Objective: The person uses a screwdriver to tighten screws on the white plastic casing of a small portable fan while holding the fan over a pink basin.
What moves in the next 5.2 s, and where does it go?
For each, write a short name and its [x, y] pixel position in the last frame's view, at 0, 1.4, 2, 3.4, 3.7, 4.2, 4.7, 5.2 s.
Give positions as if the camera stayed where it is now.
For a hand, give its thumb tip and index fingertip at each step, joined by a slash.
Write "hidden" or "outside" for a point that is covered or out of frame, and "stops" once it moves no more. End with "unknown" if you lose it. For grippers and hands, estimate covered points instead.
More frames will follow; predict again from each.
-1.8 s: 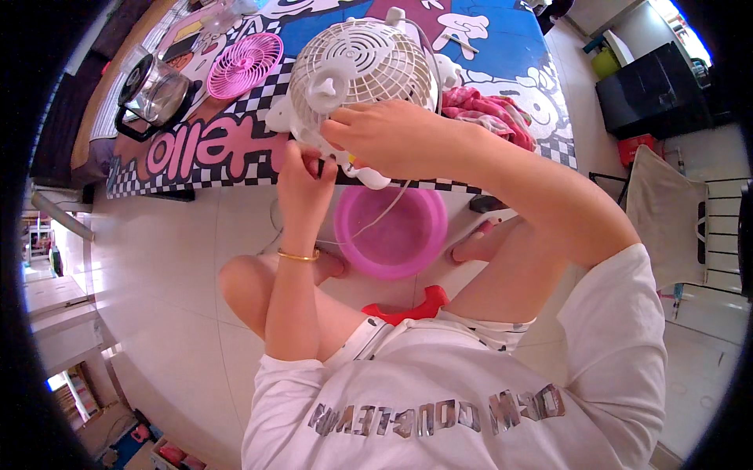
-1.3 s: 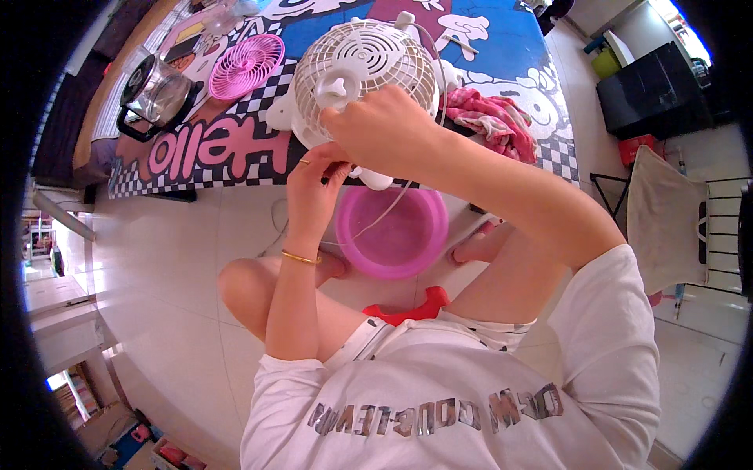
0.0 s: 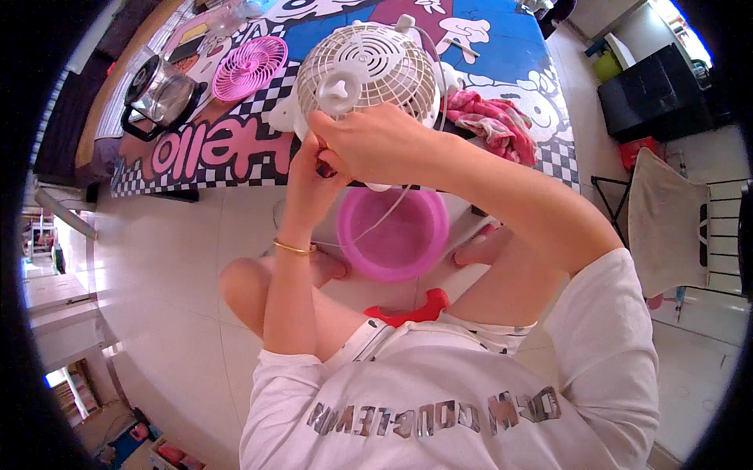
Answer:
yellow-handled screwdriver: hidden hidden hidden hidden hidden hidden [378, 110] [395, 128]
left hand: [354, 155]/[342, 135] [344, 161]/[336, 141] [350, 164]/[340, 148] [347, 178]/[342, 161] [343, 173]/[338, 157] [346, 180]/[343, 160] [348, 180]/[346, 168] [369, 179]/[359, 162]
right hand: [324, 155]/[333, 131] [336, 153]/[331, 126] [331, 155]/[330, 126] [354, 150]/[340, 125] [339, 155]/[331, 130] [336, 146]/[328, 124] [347, 104]/[372, 82] [385, 131]/[397, 119]

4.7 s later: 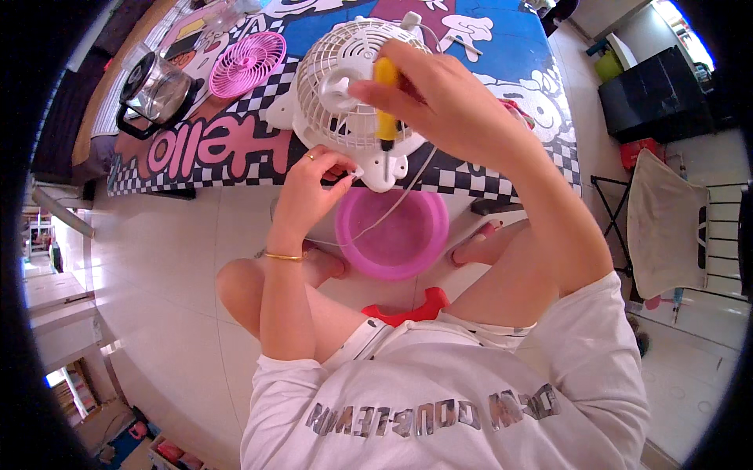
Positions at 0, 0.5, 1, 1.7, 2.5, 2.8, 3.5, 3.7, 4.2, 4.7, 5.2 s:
yellow-handled screwdriver: [386, 108] [402, 127] [388, 132] hidden hidden hidden hidden hidden hidden [366, 146] [368, 143]
left hand: [351, 178]/[349, 165] [372, 177]/[363, 159] [374, 179]/[364, 158] [377, 173]/[368, 153] [380, 146]/[366, 134] [383, 151]/[379, 137] [375, 149]/[361, 147] [375, 143]/[359, 136] [372, 156]/[371, 142] [372, 159]/[373, 142] [385, 146]/[369, 140]
right hand: [353, 101]/[380, 78] [391, 130]/[404, 117] [374, 139]/[388, 120] [370, 153]/[369, 132] [373, 147]/[365, 123] [375, 147]/[368, 127] [358, 144]/[362, 121] [362, 151]/[363, 131] [354, 149]/[371, 118] [362, 161]/[361, 136] [371, 147]/[370, 121]

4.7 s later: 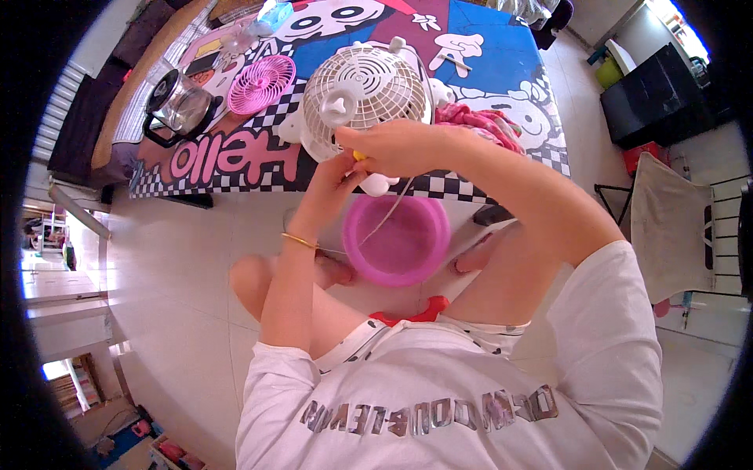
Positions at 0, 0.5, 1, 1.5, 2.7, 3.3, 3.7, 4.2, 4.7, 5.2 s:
left hand: [368, 168]/[368, 153] [378, 157]/[365, 151] [372, 157]/[361, 148] [369, 163]/[366, 147] [365, 159]/[363, 144] [366, 158]/[363, 141] [370, 162]/[366, 137] [366, 166]/[364, 147] stops
right hand: [356, 168]/[355, 147] [364, 157]/[362, 134] [361, 159]/[360, 136] [370, 152]/[363, 136] [364, 153]/[359, 134] [360, 150]/[357, 126] [355, 152]/[351, 131] [357, 149]/[354, 130] [359, 153]/[358, 140] [360, 149]/[357, 135]

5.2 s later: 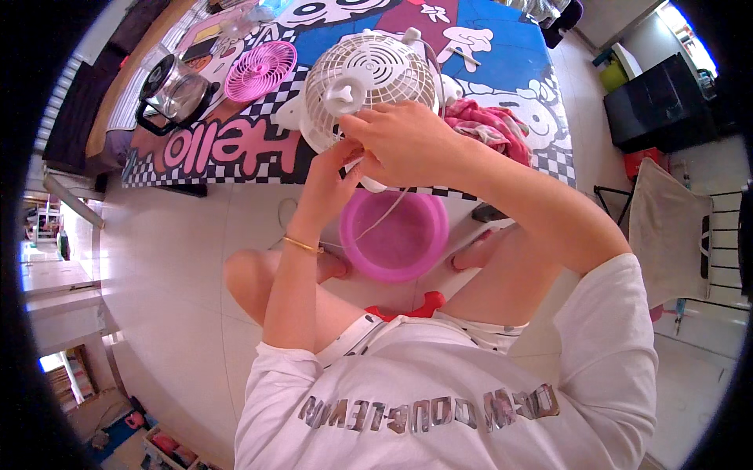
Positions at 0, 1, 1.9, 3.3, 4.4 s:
yellow-handled screwdriver: hidden hidden [376, 142] [442, 167] [420, 149]
white plastic fan: [369, 89] [370, 90] [369, 97] [369, 106] [368, 107]
left hand: [372, 161]/[366, 144] [370, 159]/[366, 140] [332, 158]/[324, 144] [353, 194]/[350, 199] [384, 185]/[405, 191]
right hand: [364, 143]/[361, 129] [369, 147]/[369, 121] [379, 150]/[375, 134] [446, 156]/[447, 144] [410, 156]/[416, 135]

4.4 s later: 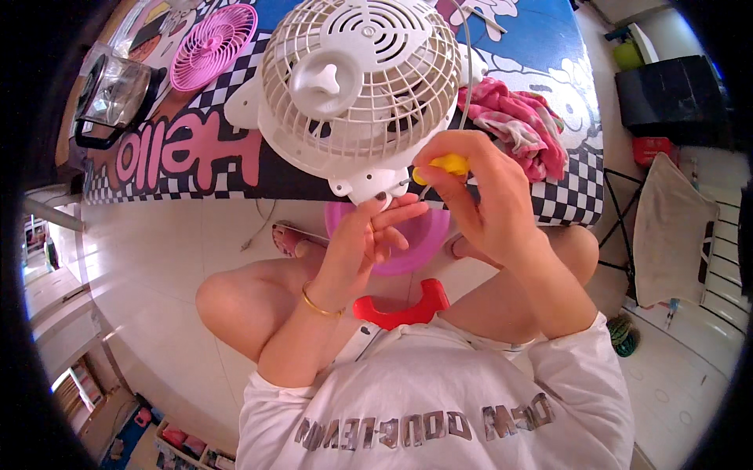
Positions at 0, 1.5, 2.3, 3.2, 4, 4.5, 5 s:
yellow-handled screwdriver: [438, 169] [428, 173] [399, 174] [411, 165] [421, 170] [412, 167] [412, 178]
left hand: [379, 195]/[407, 196] [371, 176]/[398, 148] [375, 177]/[387, 154] [419, 170]/[421, 152] [414, 175]/[412, 157] [404, 168]/[402, 148] [412, 170]/[407, 151]
right hand: [422, 176]/[434, 148] [449, 173]/[439, 159] [421, 182]/[399, 154] [410, 179]/[403, 155] [409, 196]/[408, 169] [437, 149]/[418, 131] [434, 186]/[401, 173]

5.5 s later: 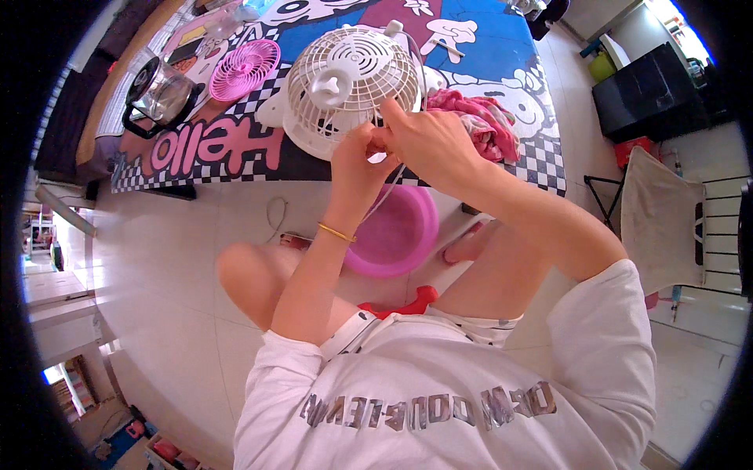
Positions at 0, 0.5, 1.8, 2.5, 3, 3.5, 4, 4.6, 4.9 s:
left hand: [401, 153]/[389, 142] [382, 156]/[388, 139] [372, 153]/[381, 141] [400, 150]/[390, 136] [383, 155]/[386, 135] [391, 149]/[386, 130] [388, 149]/[380, 129] [390, 148]/[381, 135] [379, 149]/[381, 135]
right hand: [388, 138]/[401, 118] [379, 134]/[384, 126] [398, 137]/[369, 132] [399, 126]/[408, 109] [370, 139]/[377, 122] [380, 138]/[385, 115] [378, 139]/[380, 124] [391, 144]/[376, 128] [385, 140]/[374, 126]

